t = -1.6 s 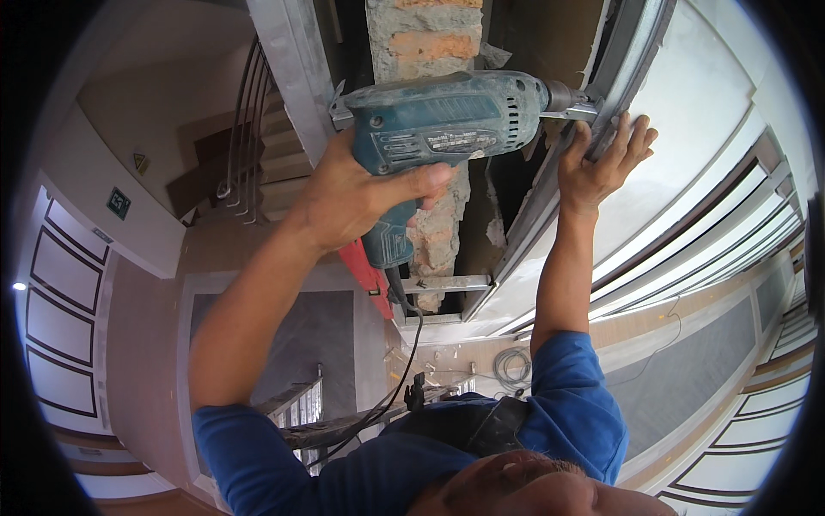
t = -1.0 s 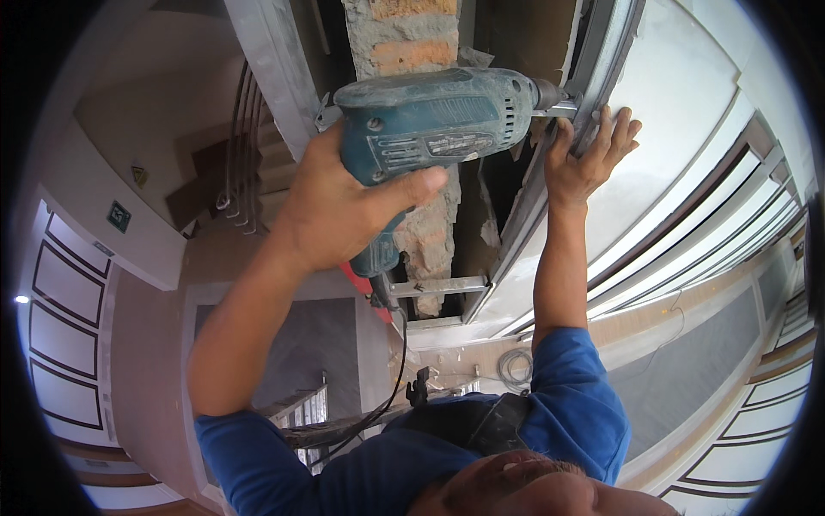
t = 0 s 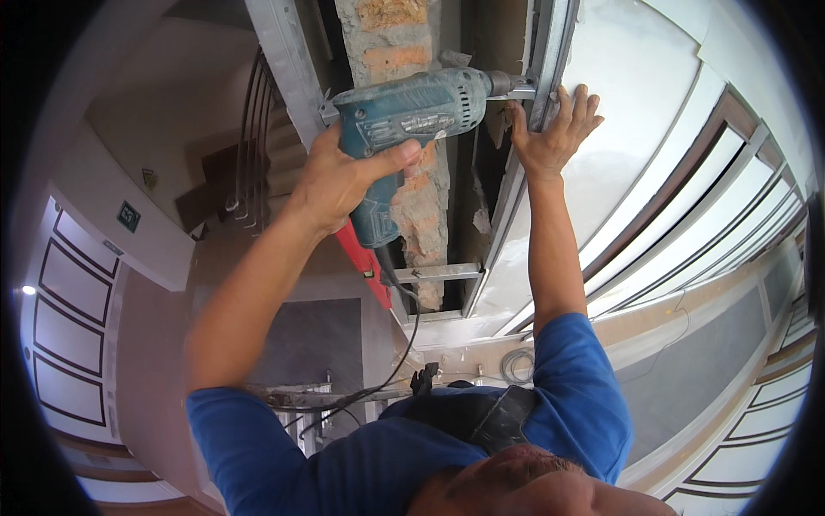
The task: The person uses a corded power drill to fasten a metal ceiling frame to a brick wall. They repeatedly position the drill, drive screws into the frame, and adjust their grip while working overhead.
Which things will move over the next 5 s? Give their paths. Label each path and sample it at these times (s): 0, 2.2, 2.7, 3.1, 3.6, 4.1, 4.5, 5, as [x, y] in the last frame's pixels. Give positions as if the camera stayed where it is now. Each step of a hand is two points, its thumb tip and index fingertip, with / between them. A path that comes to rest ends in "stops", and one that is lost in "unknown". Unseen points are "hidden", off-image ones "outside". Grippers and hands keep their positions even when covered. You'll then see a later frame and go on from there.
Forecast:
teal corded power drill: [407, 115] [344, 308] [359, 332] [359, 329] [355, 301] [360, 279] [374, 217] [437, 170]
left hand: [417, 149]/[402, 132] [298, 333]/[328, 288] [316, 352]/[341, 317] [337, 354]/[344, 312] [335, 332]/[332, 285] [341, 317]/[327, 269] [365, 275]/[346, 225] [435, 219]/[403, 161]

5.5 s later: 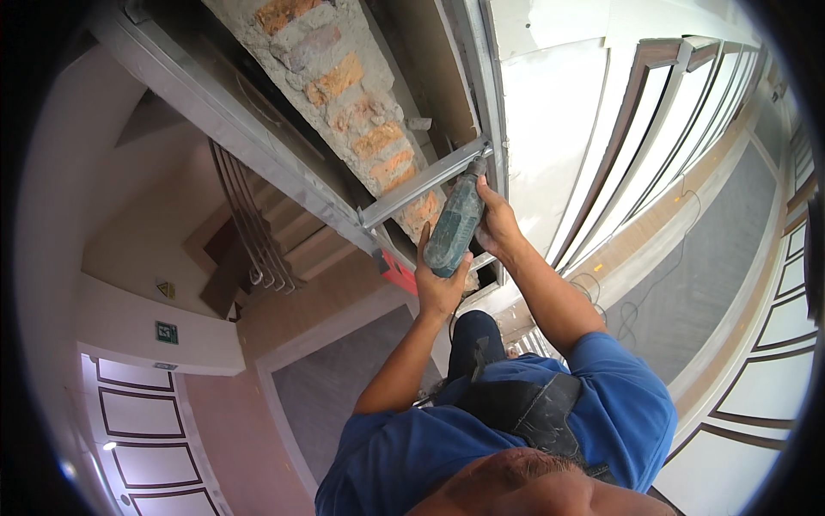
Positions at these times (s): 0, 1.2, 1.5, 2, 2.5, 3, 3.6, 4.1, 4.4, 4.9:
teal corded power drill: [454, 227] [440, 213] [433, 207] [444, 208] [445, 212] [406, 272] [408, 282] [410, 288] stops
left hand: [469, 256]/[430, 226] [454, 247]/[434, 220] [450, 237]/[431, 214] [461, 241]/[435, 209] [462, 240]/[437, 216] [421, 301]/[407, 277] [421, 313]/[412, 296] [423, 319]/[412, 301] stops
right hand: [481, 177]/[457, 184] [477, 165]/[454, 170] [473, 159]/[450, 165] [480, 159]/[457, 167] [477, 162]/[457, 170] [470, 182]/[454, 187] [487, 159]/[491, 155] [481, 161]/[486, 160] stops

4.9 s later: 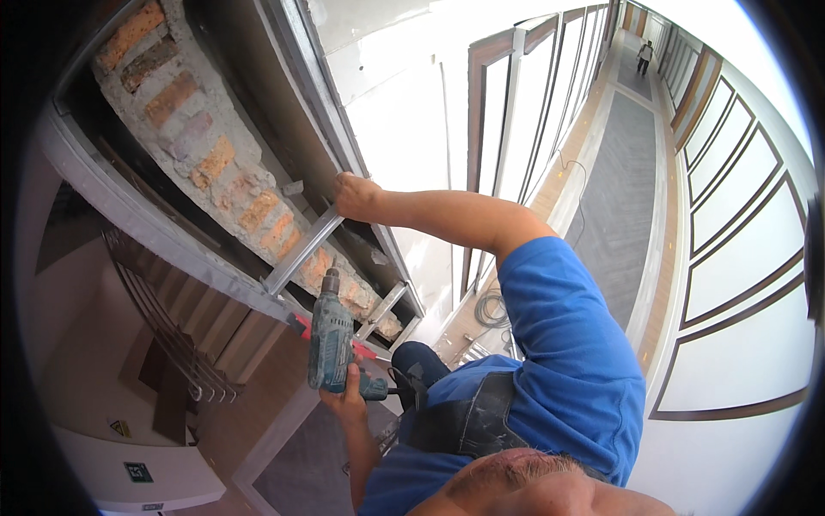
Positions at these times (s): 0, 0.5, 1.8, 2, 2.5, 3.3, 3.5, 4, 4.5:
teal corded power drill: [330, 343] [324, 326] [335, 347] [332, 348] [330, 350] [317, 350] [316, 349] [321, 348] [321, 345]
left hand: [353, 365]/[338, 352] [349, 350]/[334, 337] [356, 363]/[342, 352] [355, 364]/[342, 354] [353, 364]/[339, 354] [335, 373]/[321, 351] [334, 373]/[321, 352] [338, 375]/[326, 354] [340, 373]/[328, 352]
right hand: [356, 207]/[356, 201] [360, 208]/[358, 202] [363, 194]/[360, 188] [365, 195]/[362, 188] [356, 204]/[356, 199] [348, 241]/[337, 240] [345, 233]/[334, 233] stops

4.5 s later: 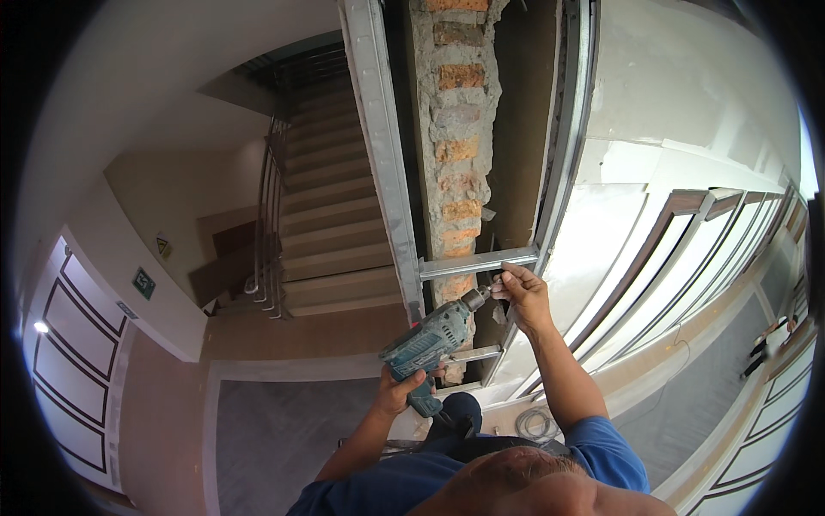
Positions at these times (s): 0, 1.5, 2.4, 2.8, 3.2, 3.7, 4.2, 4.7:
teal corded power drill: [427, 342] [441, 332] [456, 302] [464, 312] [458, 307] [468, 299] [469, 294] [471, 289]
left hand: [423, 372]/[426, 351] [437, 361]/[434, 334] [447, 308]/[450, 309] [465, 331]/[466, 326] [460, 330]/[461, 322] [472, 320]/[468, 314] [473, 314]/[469, 309] [475, 311]/[469, 305]
right hand: [506, 274]/[501, 265] [517, 278]/[502, 274] [499, 278]/[491, 280] [502, 286]/[498, 287] [512, 282]/[492, 285] [538, 280]/[520, 284] [545, 284]/[530, 289] [549, 283]/[536, 285]

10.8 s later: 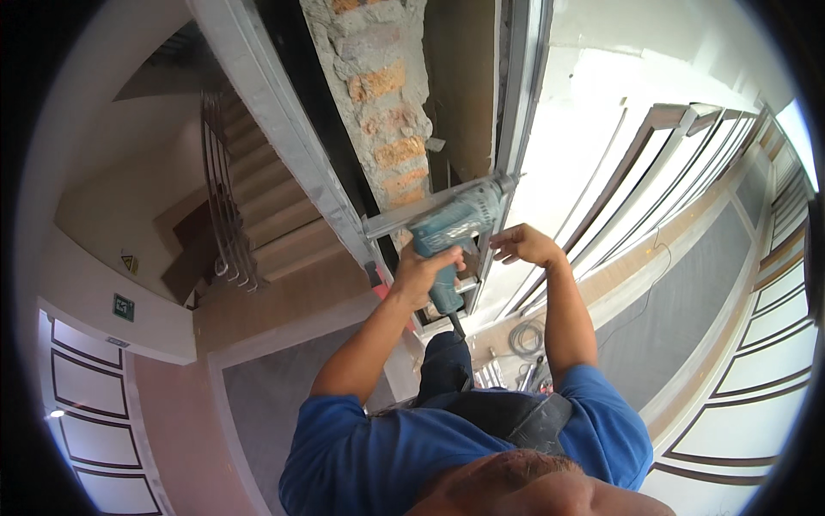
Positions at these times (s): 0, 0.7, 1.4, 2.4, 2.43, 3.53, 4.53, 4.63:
teal corded power drill: [454, 221] [421, 232] [430, 229] [430, 233] [430, 233] [429, 230] [436, 229] [438, 228]
left hand: [460, 252]/[456, 242] [426, 257]/[419, 246] [435, 254]/[428, 241] [436, 258]/[425, 245] [437, 258]/[425, 244] [435, 256]/[421, 240] [437, 255]/[422, 236] [440, 255]/[425, 234]
right hand: [505, 247]/[492, 237] [500, 50]/outside [511, 45]/outside stops

